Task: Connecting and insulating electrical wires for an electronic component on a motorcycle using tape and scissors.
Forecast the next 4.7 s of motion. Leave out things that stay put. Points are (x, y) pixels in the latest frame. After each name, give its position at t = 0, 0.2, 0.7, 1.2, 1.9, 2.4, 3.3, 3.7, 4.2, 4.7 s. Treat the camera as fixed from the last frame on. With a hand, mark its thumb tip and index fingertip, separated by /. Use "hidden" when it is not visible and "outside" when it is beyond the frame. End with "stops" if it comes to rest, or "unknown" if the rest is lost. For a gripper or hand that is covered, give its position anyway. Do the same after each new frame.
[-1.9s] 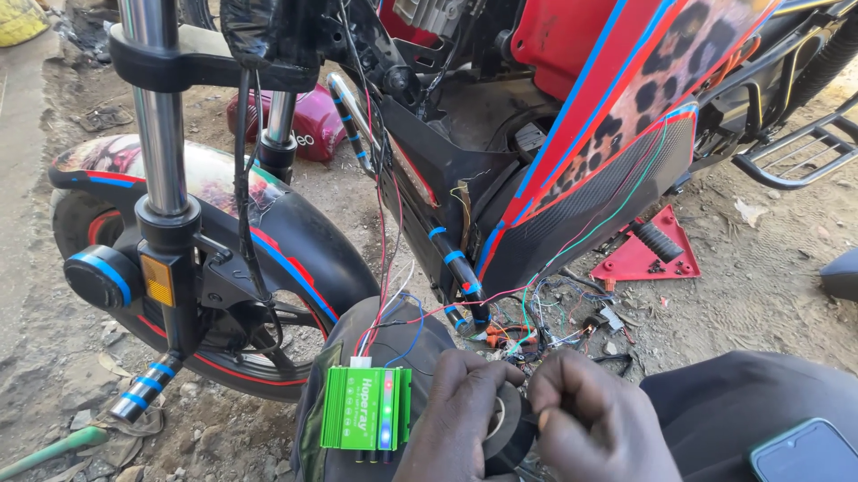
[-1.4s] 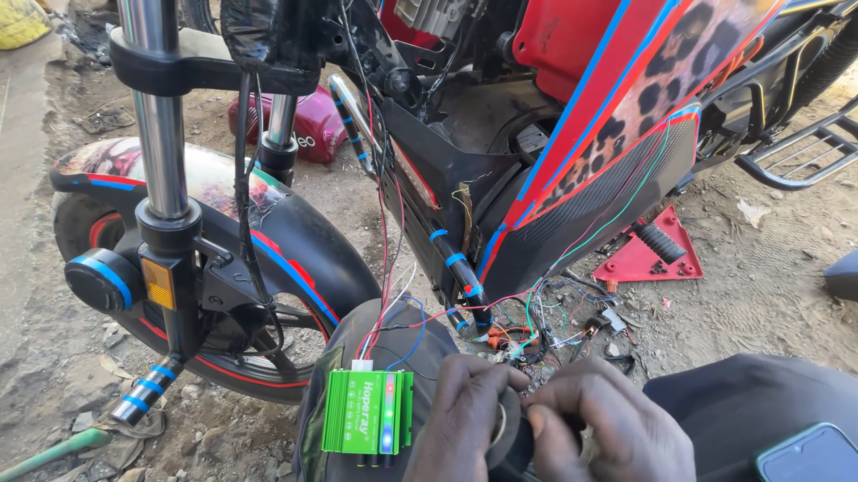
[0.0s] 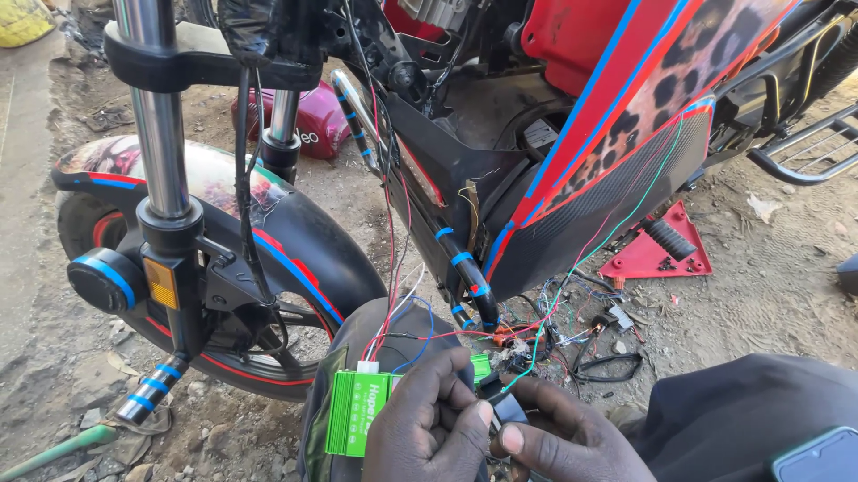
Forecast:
black electrical tape roll: (507, 420) (505, 419) (509, 422) (544, 418) (497, 361) (525, 397) (552, 429) (553, 430) (573, 435) (539, 374)
thin green wire: (587, 254) (587, 256) (584, 257) (586, 256) (604, 253) (609, 267) (602, 269) (600, 270) (604, 271) (619, 258)
left hand: (481, 410)/(474, 359) (479, 409)/(478, 358) (474, 398)/(488, 381) (490, 400)/(495, 391) (510, 399)/(498, 415) (505, 406)/(500, 387) (507, 396)/(514, 399) (506, 406)/(514, 390) (502, 388)/(507, 393) (517, 386)/(521, 401)
right hand: (510, 433)/(491, 388) (513, 443)/(493, 394) (520, 450)/(498, 404) (593, 427)/(550, 403) (541, 359)/(526, 364) (522, 437)/(527, 401) (555, 436)/(542, 430) (558, 442)/(542, 426) (596, 429)/(555, 409) (564, 391)/(540, 366)

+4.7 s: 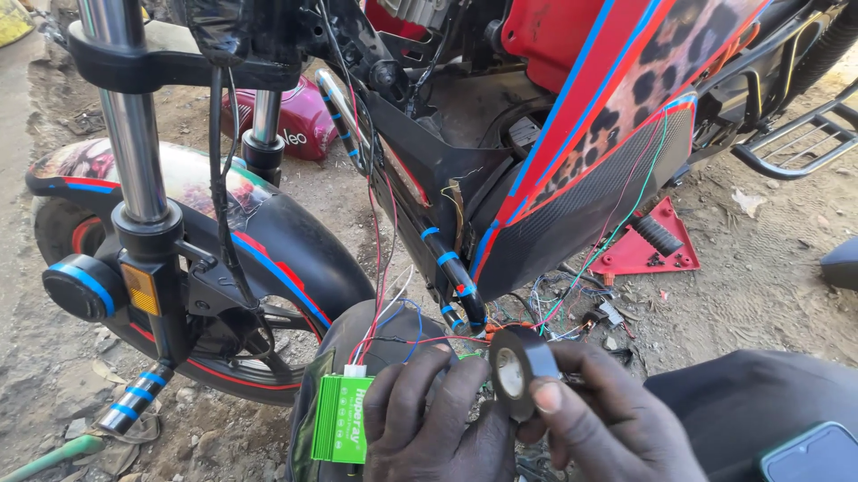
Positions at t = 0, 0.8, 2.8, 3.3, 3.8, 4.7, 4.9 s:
black electrical tape roll: (521, 372) (513, 391) (526, 430) hidden hidden (491, 332) (487, 325)
metal scissors: hidden hidden hidden hidden hidden (545, 418) (495, 424)
thin green wire: (595, 254) (600, 268) (586, 259) hidden hidden (567, 238) (564, 233)
left hand: (497, 384)/(502, 399) (488, 400)/(477, 410) (482, 395)/(474, 405) unknown
right hand: (545, 388)/(523, 364) (503, 440)/(512, 402) (502, 407)/(507, 412) (544, 315)/(548, 319) (749, 349)/(756, 359) (615, 462)/(666, 454) (615, 462)/(667, 448)

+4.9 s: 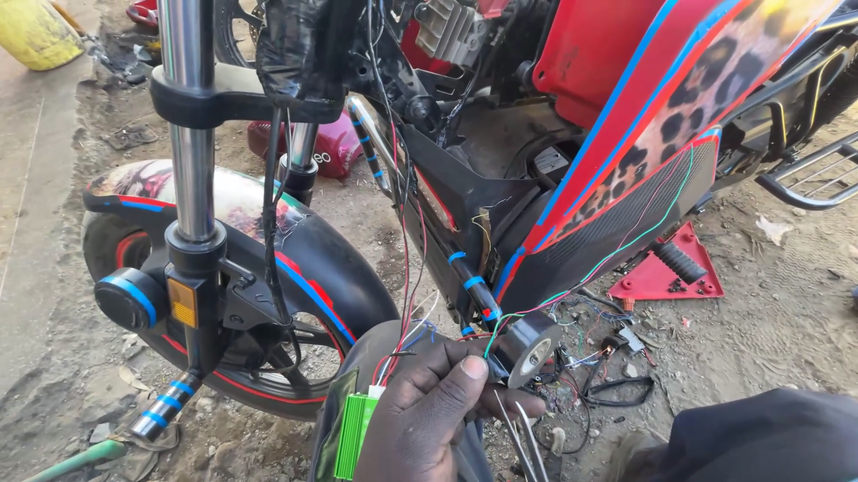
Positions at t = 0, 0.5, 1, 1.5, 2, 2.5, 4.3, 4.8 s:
black electrical tape roll: (526, 349) (543, 360) (528, 358) (539, 362) (533, 358) (521, 371) outside outside
metal scissors: (526, 447) (524, 437) (517, 444) (517, 435) (505, 431) hidden hidden hidden
thin green wire: (603, 264) (614, 265) (609, 259) (611, 268) (602, 259) (601, 268) (625, 264) (620, 275)
left hand: (479, 364)/(509, 341) (498, 377)/(531, 365) (483, 371)/(495, 382) (491, 378)/(505, 383) (475, 370)/(506, 370) (484, 371)/(495, 392) (502, 403)/(515, 399) (508, 433)/(520, 421)
right hand: outside (639, 468)/(693, 465) outside/(688, 465) (672, 478)/(703, 466) outside/(695, 468) outside/(697, 474) outside (522, 425)/(512, 407)

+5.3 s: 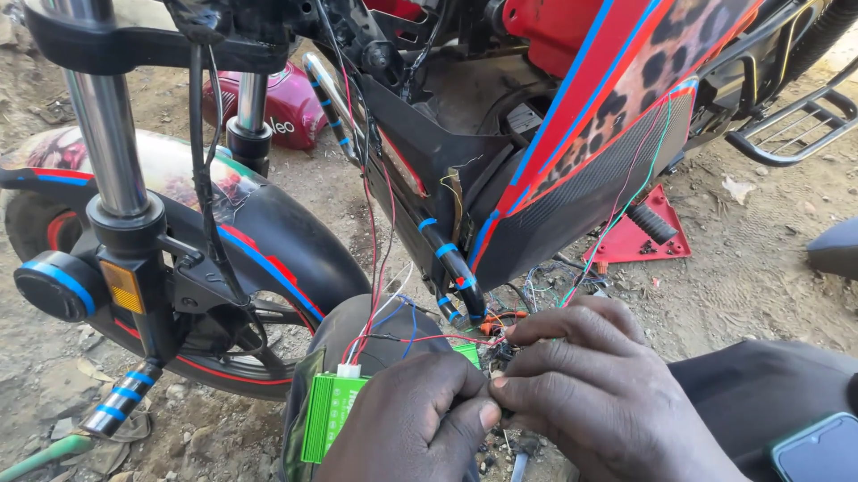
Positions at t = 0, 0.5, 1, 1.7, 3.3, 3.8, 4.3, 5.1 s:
black electrical tape roll: (853, 394) (853, 394) (853, 394) (853, 394) (853, 394) (853, 394) (853, 394) (852, 369)
green Hoperay electronic module: (331, 418) (331, 418) (331, 418) (331, 418) (372, 404) (339, 400) stops
thin green wire: (602, 238) (608, 240) (601, 247) (610, 242) (571, 229) stops
thin red wire: (563, 300) (563, 300) (563, 300) (563, 300) (563, 300) (504, 305) (563, 301) (589, 303)
left hand: (488, 414)/(484, 414) (501, 413)/(489, 402) (484, 428)/(466, 428) (495, 422)/(486, 422) (412, 408)/(320, 346) (466, 327)/(465, 306) (485, 340)/(482, 327) (489, 361)/(512, 337)
right hand: (508, 420)/(501, 400) (537, 377)/(510, 324) (510, 428)/(506, 408) (506, 437)/(509, 410) (397, 451)/(426, 431) unknown

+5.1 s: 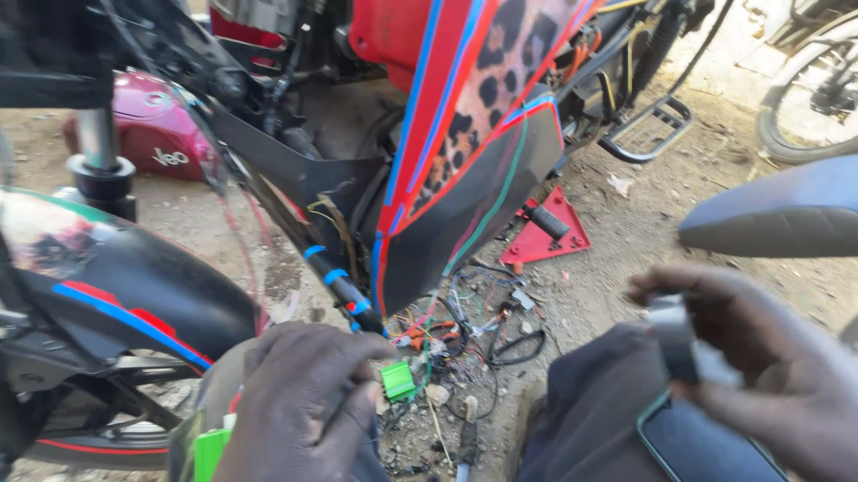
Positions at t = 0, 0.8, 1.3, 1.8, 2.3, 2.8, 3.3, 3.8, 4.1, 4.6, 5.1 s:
black electrical tape roll: (674, 340) (384, 398) (389, 398) (370, 438) (364, 449) (376, 416) (417, 397) (387, 398) (385, 403) (408, 397) (382, 341)
thin red wire: (426, 321) (412, 314) (392, 303) (404, 322) (411, 324) (392, 304) (401, 314) (414, 325) (407, 323) (401, 318) (426, 291)
left hand: (376, 388)/(395, 359) (397, 444)/(370, 408) outside/(372, 336) outside/(395, 370) (383, 445)/(396, 383) outside/(377, 349) (348, 390)/(352, 345) (357, 389)/(354, 350) (355, 389)/(355, 362) (350, 377)/(359, 364) (374, 390)/(340, 402)
right hand: (668, 387)/(655, 280) (399, 439)/(407, 360) (418, 439)/(450, 395) (417, 414)/(409, 383) (417, 407)/(417, 416) (445, 441)/(414, 345) (445, 417)/(412, 389) (395, 425)/(384, 384) (397, 433)/(383, 390) (436, 462)/(411, 374) (381, 381)/(384, 342)

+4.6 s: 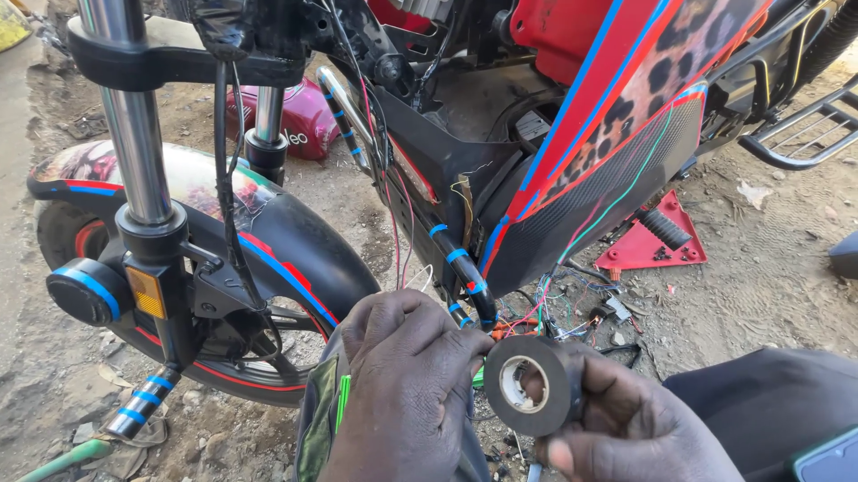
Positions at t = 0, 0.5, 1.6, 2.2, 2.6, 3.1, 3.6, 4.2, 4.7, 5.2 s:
black electrical tape roll: (531, 384) (519, 324) (513, 396) (550, 339) (514, 313) (496, 348) (522, 374) (524, 398) (535, 331) (511, 355)
thin red wire: (539, 305) (568, 282) (552, 327) (565, 272) (567, 266) (559, 293) (552, 326) (546, 319) (574, 283) (574, 300)
left hand: (483, 354)/(493, 343) (505, 370)/(472, 375) (489, 353)/(488, 357) (503, 373)/(501, 374) (506, 366)/(494, 373) (495, 362)/(482, 362) (488, 367)/(480, 348) (481, 349)/(485, 355) (513, 374)/(501, 368) (496, 358)/(484, 361)
right hand: (550, 454)/(524, 363) (506, 364)/(506, 327) (511, 419)/(534, 418) (581, 363)/(552, 322) (507, 346)/(514, 319) (505, 373)/(487, 346) (510, 385)/(517, 348) (512, 424)/(519, 402) (562, 341)/(542, 335) (520, 361)/(501, 332)

